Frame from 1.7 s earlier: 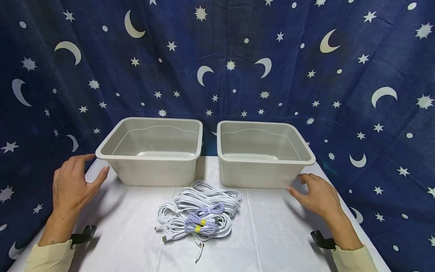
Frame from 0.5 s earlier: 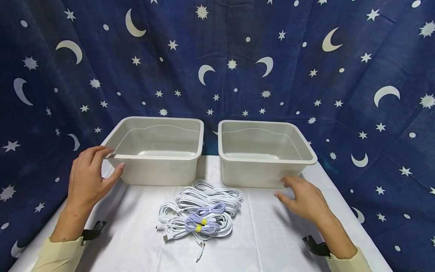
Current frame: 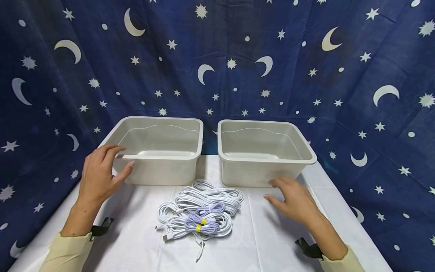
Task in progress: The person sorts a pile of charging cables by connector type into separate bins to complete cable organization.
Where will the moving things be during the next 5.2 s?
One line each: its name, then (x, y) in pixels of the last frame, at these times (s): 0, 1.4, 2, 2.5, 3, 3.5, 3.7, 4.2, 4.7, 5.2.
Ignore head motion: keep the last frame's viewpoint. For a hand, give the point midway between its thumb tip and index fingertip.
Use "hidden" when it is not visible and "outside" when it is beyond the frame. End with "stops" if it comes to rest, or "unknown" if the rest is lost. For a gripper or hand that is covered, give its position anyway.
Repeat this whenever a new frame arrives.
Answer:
purple coiled cable with white tie: (211, 209) (211, 209) (211, 209) (211, 209) (211, 207) (211, 204) (209, 199) (203, 183) (200, 170) (196, 158)
left hand: (127, 157) (136, 160) stops
right hand: (270, 191) (229, 203) (216, 208) (219, 211) (219, 205) (216, 201) (214, 197) (211, 184) (209, 172) (205, 160)

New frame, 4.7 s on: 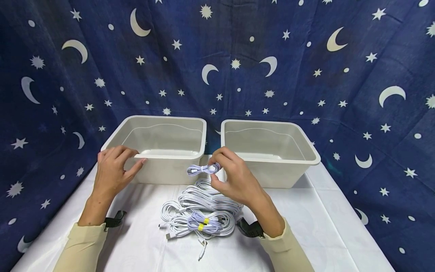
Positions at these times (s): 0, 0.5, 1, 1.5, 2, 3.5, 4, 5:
purple coiled cable with white tie: (203, 169) (200, 158) (197, 152) (197, 151) hidden hidden hidden hidden
right hand: (213, 171) (209, 160) (204, 153) (198, 151) (197, 155) (193, 185) (198, 206) (209, 222)

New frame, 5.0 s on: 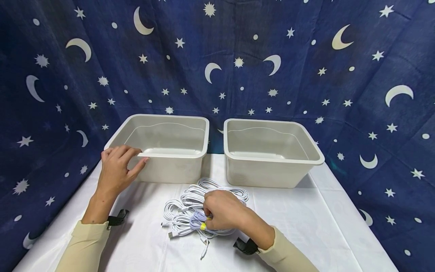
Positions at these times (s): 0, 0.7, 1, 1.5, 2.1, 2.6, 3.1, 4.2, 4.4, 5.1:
purple coiled cable with yellow tie: (207, 218) (207, 218) (207, 216) (206, 208) (204, 201) (202, 192) (199, 183) (193, 162) (192, 160) (185, 152)
right hand: (211, 222) (212, 221) (211, 219) (207, 213) (204, 204) (201, 195) (198, 184) (192, 164) (190, 162) (184, 154)

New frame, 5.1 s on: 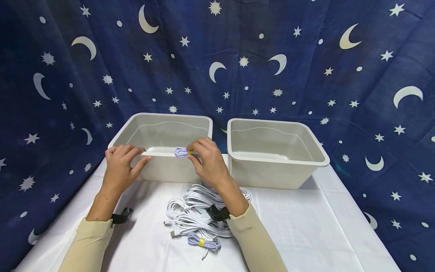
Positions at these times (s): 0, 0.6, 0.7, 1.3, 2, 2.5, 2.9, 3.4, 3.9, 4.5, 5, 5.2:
right hand: (187, 154) (186, 150) (186, 150) (186, 154) (187, 163) (186, 170) (186, 180) (186, 191) (188, 203) (190, 217) (194, 230) (196, 236)

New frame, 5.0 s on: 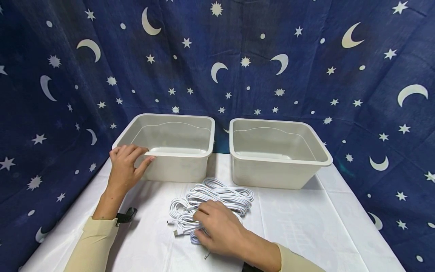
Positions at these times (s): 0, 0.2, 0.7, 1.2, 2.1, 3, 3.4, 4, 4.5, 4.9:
purple coiled cable with yellow tie: (203, 241) (203, 241) (204, 241) (204, 242) (202, 242) (201, 230) (202, 219) (202, 203) (202, 189) (201, 182)
right hand: (197, 229) (198, 235) (204, 247) (208, 244) (207, 242) (208, 231) (207, 220) (206, 205) (205, 190) (204, 183)

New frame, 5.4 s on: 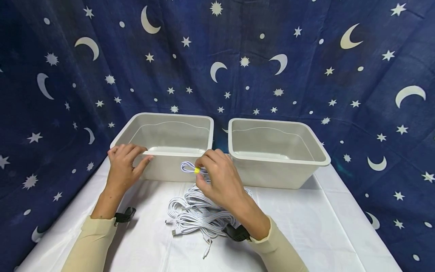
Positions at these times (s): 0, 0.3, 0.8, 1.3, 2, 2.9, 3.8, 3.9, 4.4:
purple coiled cable with yellow tie: (197, 170) (195, 166) (192, 156) (190, 151) hidden hidden hidden hidden hidden
right hand: (199, 172) (197, 168) (194, 157) (191, 151) (188, 149) (190, 158) (192, 168) (193, 171) (193, 184)

